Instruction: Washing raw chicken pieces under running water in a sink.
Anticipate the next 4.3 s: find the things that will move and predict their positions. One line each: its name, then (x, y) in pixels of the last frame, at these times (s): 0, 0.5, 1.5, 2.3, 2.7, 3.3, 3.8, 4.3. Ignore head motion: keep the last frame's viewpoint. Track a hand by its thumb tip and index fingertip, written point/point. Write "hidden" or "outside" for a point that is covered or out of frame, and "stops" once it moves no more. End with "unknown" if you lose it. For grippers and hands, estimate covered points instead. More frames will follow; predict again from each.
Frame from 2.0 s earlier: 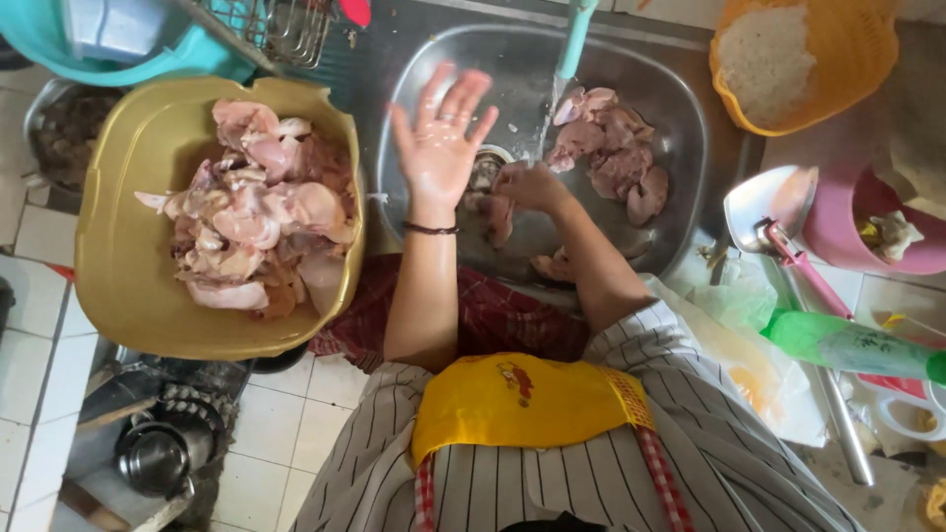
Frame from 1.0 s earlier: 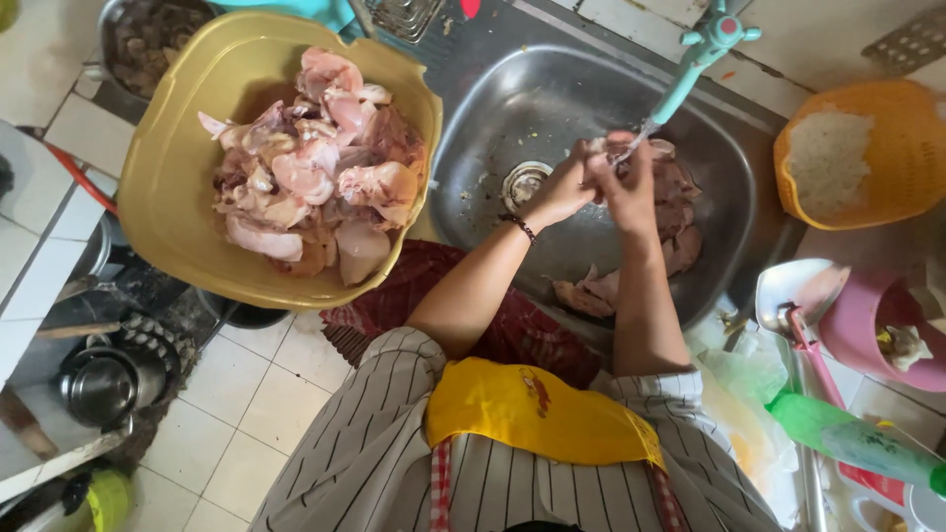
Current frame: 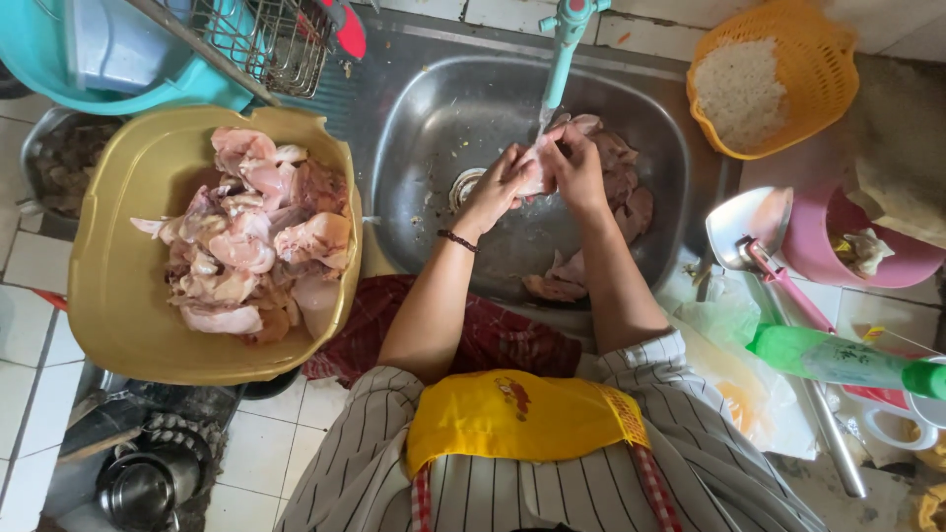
pale pink chicken chunk: (537, 168) (537, 171) (525, 169) (510, 179) (517, 177) (232, 183) stops
small pink chicken piece: hidden hidden hidden hidden hidden (505, 165) (521, 138) (526, 157)
left hand: (539, 167)/(536, 156) (532, 171)/(536, 155) (536, 195)/(530, 147) (516, 171)/(515, 147) (517, 182)/(519, 148) (441, 118)/(437, 89) (498, 129)/(509, 139) (517, 132)/(532, 154)
right hand: (542, 141)/(542, 146) (549, 133)/(546, 144) (538, 136)/(519, 146) (513, 152)/(518, 149) (552, 138)/(557, 141) (507, 163)/(514, 168) (508, 135)/(521, 134) (535, 124)/(531, 150)

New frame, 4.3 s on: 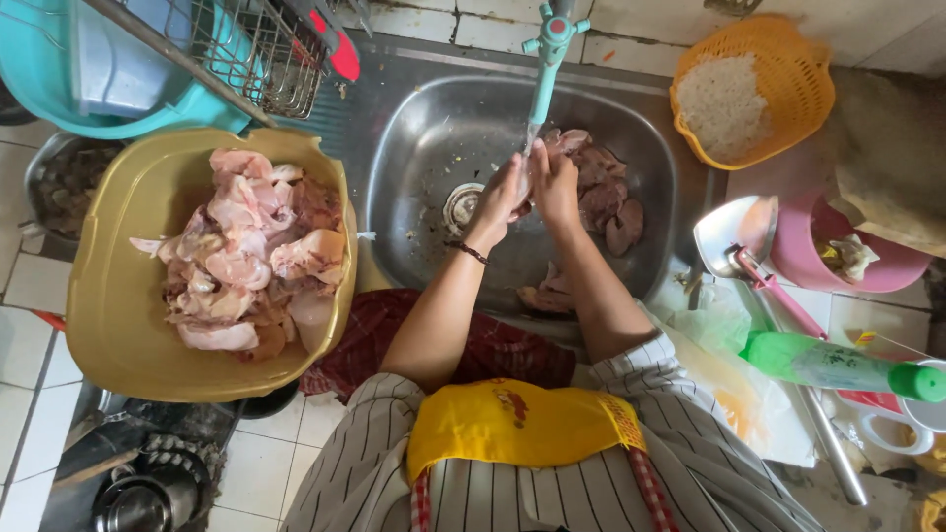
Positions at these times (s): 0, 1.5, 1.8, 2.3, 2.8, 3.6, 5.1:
small pink chicken piece: (523, 179) (526, 162) (524, 171) (534, 175) (528, 165) (247, 215) (247, 215)
raw chicken wing: (569, 142) (569, 142) (569, 142) (569, 142) (569, 142) (525, 182) (532, 166)
left hand: (514, 156)/(528, 176) (513, 159)/(523, 154) (524, 168)/(525, 154) (524, 175)/(531, 153) (519, 178)/(523, 138) (432, 141)/(445, 116) (532, 180)/(526, 177)
right hand: (531, 148)/(528, 172) (520, 158)/(522, 144) (533, 155)/(532, 148) (546, 145)/(541, 158) (517, 161)/(525, 152) (521, 185)/(534, 160) (543, 155)/(540, 174)

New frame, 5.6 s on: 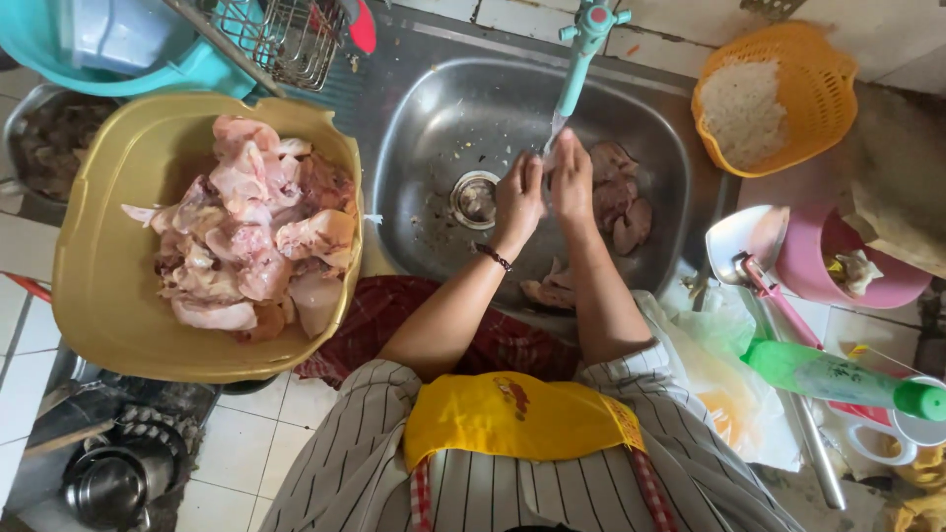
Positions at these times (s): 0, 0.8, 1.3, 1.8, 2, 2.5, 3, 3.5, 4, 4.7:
raw chicken wing: (547, 166) (530, 170) (532, 170) (537, 162) (531, 163) (540, 183) (562, 180) (546, 201) (562, 187) (568, 184)
left hand: (539, 159)/(543, 172) (520, 159)/(522, 177) (520, 159)/(522, 176) (521, 157)/(521, 174) (512, 153)/(516, 170) (532, 163)/(532, 167) (555, 192)/(550, 187) (538, 170)/(546, 169) (552, 182)/(549, 182) (551, 185)/(550, 181)
right hand: (574, 133)/(555, 143) (586, 131)/(567, 152) (574, 137)/(562, 157) (549, 145)/(546, 153) (536, 152)/(532, 167) (543, 148)/(548, 166) (601, 134)/(580, 149) (597, 136)/(579, 145) (624, 137)/(606, 139) (630, 141)/(611, 139)

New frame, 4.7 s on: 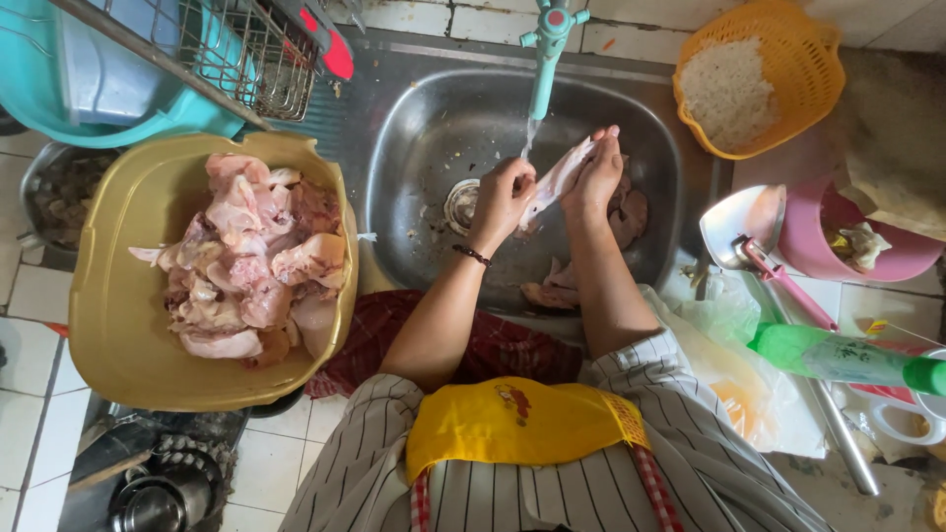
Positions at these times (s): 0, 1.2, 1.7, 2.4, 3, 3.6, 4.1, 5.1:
raw chicken wing: (556, 180) (510, 144) (523, 158) (537, 164) stops
left hand: (539, 183)/(537, 179) (518, 183)/(506, 142) (524, 172)/(516, 154) (515, 158)/(517, 167) (509, 156)/(512, 165) (532, 166)/(518, 163) (537, 174)/(524, 172) (491, 153)/(496, 155)
right hand: (617, 132)/(598, 131) (502, 155)/(508, 149) (523, 156)/(515, 141) (548, 139)/(545, 128) (546, 129)/(527, 144) (544, 137)/(538, 135) (540, 136)/(530, 145) (554, 129)/(538, 140)

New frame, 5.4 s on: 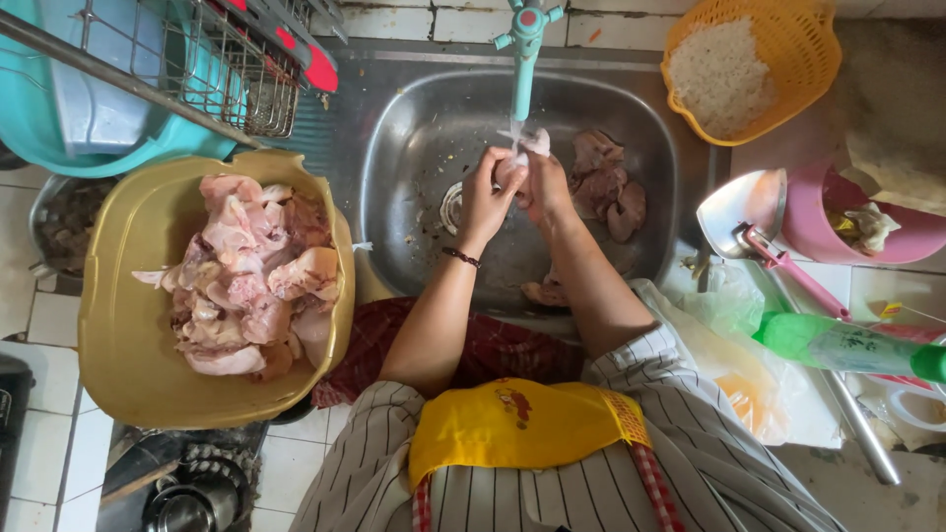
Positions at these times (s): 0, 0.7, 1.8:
raw chicken wing: (520, 160) (494, 159) (502, 149)
left hand: (524, 167)/(510, 153) (475, 157)/(473, 140) (499, 161)/(491, 159)
right hand: (531, 134)/(523, 148) (496, 142)/(489, 139) (518, 144)/(510, 144)

